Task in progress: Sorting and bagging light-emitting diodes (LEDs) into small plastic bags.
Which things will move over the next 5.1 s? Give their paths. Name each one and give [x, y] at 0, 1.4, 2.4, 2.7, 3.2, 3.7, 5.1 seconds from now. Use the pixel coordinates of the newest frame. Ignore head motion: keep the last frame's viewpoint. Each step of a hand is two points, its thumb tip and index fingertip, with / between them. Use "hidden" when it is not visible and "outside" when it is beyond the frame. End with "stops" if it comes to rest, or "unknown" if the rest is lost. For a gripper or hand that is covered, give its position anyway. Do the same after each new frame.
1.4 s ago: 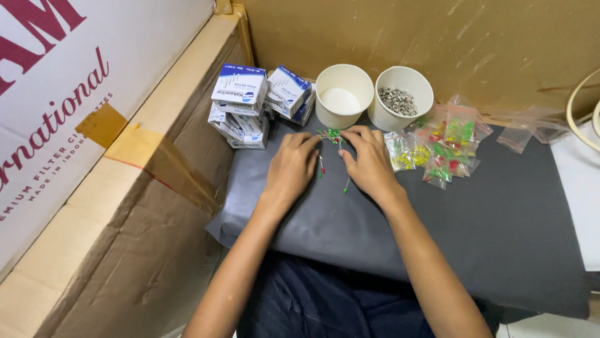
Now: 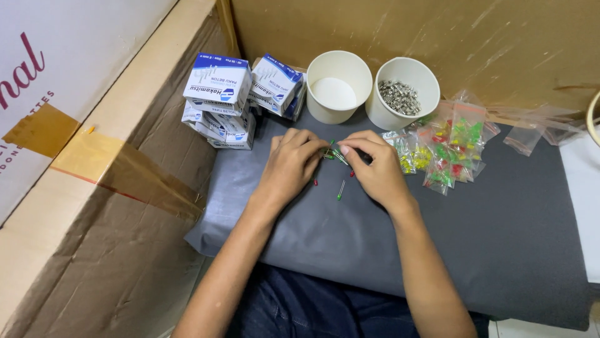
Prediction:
green LED: [338, 155] [339, 154] [422, 202] [451, 212] [454, 218] [444, 215] [443, 213]
green LED: hidden [330, 153] [407, 190] [417, 199] [433, 213] stops
left hand: [320, 155]/[327, 148] [331, 152]/[334, 144] [414, 209]/[423, 194] [437, 222]/[446, 211] [440, 224]/[440, 220] [445, 222]/[443, 220] [313, 172]/[311, 166]
right hand: [343, 149]/[339, 147] [345, 150]/[343, 144] [439, 204]/[438, 193] [469, 218]/[470, 212] [474, 228]/[469, 220] [462, 227]/[461, 223] [334, 169]/[336, 166]

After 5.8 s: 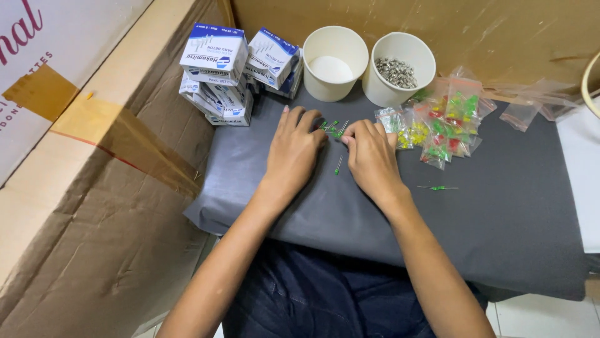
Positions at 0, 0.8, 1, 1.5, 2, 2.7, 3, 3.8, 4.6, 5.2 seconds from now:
green LED: [338, 135] [407, 157] [440, 171] [455, 192] [445, 191] [437, 187] stops
green LED: [326, 131] [386, 159] [401, 166] [440, 185] [436, 186] [437, 180] stops
left hand: [323, 143]/[321, 136] [383, 154]/[382, 156] [414, 170]/[411, 170] [452, 184]/[451, 189] [449, 181]/[449, 185] [425, 174]/[428, 177] [398, 171]/[401, 176] [317, 133]/[316, 130] [324, 124]/[326, 123] [323, 129]/[322, 128]
right hand: [342, 137]/[346, 139] [416, 164]/[411, 162] [449, 182]/[446, 178] [475, 205]/[470, 199] [467, 204]/[462, 197] [471, 198]/[468, 191] [437, 198]/[436, 189] [345, 142]/[344, 132] [346, 131]/[341, 126] [343, 132]/[342, 130]

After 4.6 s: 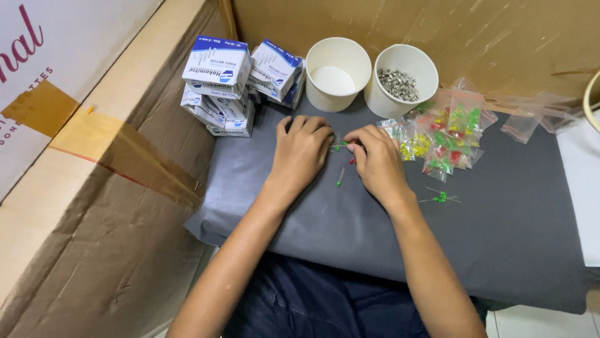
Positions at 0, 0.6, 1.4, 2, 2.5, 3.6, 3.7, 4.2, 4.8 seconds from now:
green LED: [341, 146] [337, 145] [342, 144] [343, 143] [372, 140] [447, 200] [448, 198] [449, 201] [444, 199]
green LED: hidden hidden hidden [329, 146] hidden [463, 210] [467, 210] [454, 206] [458, 203]
left hand: [328, 140]/[330, 138] [327, 145]/[326, 143] [327, 141]/[327, 142] [328, 136]/[331, 136] [337, 143]/[341, 142] [451, 202]/[452, 201] [456, 202]/[455, 203] [437, 207]/[441, 202] [441, 206]/[440, 201]
right hand: [349, 146]/[345, 141] [347, 147]/[345, 145] [347, 148]/[346, 141] [349, 146]/[345, 141] [373, 149]/[372, 138] [470, 198]/[474, 194] [472, 197]/[476, 194] [474, 197]/[477, 194] [469, 196]/[473, 192]

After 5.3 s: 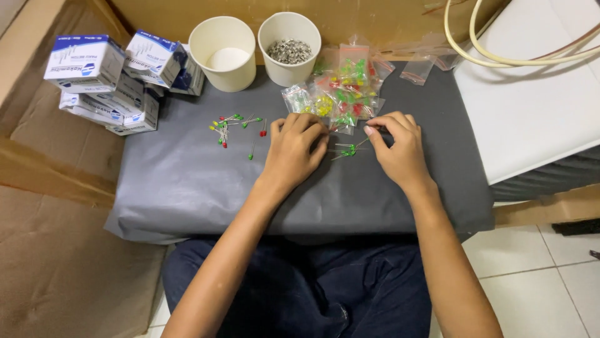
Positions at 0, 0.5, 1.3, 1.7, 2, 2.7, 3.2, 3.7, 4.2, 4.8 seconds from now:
green LED: [256, 119] [253, 117] [250, 115] [302, 122] [356, 141] [366, 147] stops
green LED: hidden hidden [242, 118] [288, 130] [323, 140] [343, 141] stops
left hand: [324, 140]/[325, 137] [243, 133]/[245, 128] [228, 117]/[225, 116] [267, 131]/[266, 129] [316, 137]/[315, 137] [344, 139]/[341, 140] [322, 138]/[327, 131] [263, 140]/[263, 133] [207, 128]/[208, 118] [209, 120]/[210, 117]
right hand: [367, 128]/[367, 125] [274, 140]/[268, 128] [255, 116]/[256, 113] [305, 125]/[305, 123] [364, 142]/[360, 139] [372, 146]/[370, 144] [367, 145]/[366, 140] [310, 141]/[309, 134] [237, 128]/[231, 117] [230, 119]/[228, 115]

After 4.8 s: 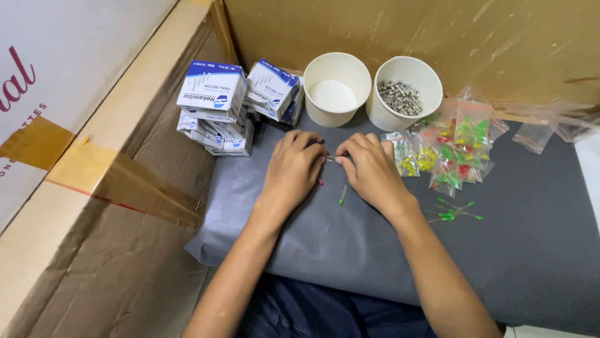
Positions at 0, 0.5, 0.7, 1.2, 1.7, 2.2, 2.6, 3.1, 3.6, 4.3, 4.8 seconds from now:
green LED: [331, 159] [331, 159] [330, 159] [342, 162] [421, 198] [486, 230] [484, 226] [472, 226] [467, 228] hidden hidden
green LED: hidden hidden [322, 155] [334, 153] [394, 186] [454, 209] [447, 205] [437, 204] stops
left hand: [321, 160]/[323, 157] [326, 154]/[322, 155] [324, 153]/[320, 153] [331, 159]/[326, 161] [405, 199]/[397, 202] [461, 226]/[466, 228] [454, 225]/[455, 225] [451, 214]/[448, 214] [439, 214]/[437, 206] [309, 186]/[311, 178] [306, 167]/[309, 163]
right hand: [341, 162]/[339, 157] [336, 163]/[336, 159] [338, 165]/[338, 161] [355, 162]/[354, 160] [432, 205]/[429, 200] [502, 235]/[500, 229] [494, 236]/[494, 230] [488, 235]/[489, 229] [481, 229]/[485, 218] [352, 196]/[347, 183] [324, 172]/[320, 166]

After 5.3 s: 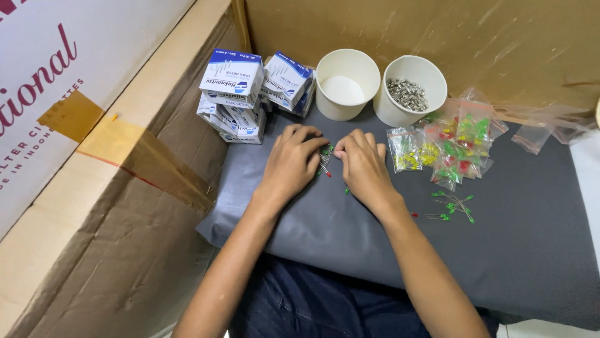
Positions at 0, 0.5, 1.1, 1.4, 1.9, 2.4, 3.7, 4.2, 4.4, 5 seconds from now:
green LED: [328, 150] [337, 148] [338, 144] [337, 144] [337, 143] [348, 143] [459, 203] stops
left hand: [317, 152]/[325, 145] [325, 157]/[328, 144] [328, 159]/[328, 146] [329, 158]/[332, 146] [333, 157]/[336, 153] [326, 155]/[332, 149] [457, 221]/[461, 210] [404, 209]/[415, 200] [364, 203]/[375, 194] [310, 191]/[304, 185]
right hand: [337, 153]/[340, 156] [346, 150]/[344, 148] [348, 148]/[342, 147] [347, 148]/[340, 147] [346, 149]/[339, 147] [362, 149]/[351, 142] [486, 204]/[496, 195] [453, 208]/[458, 195] [411, 206]/[412, 192] [339, 204]/[335, 194]

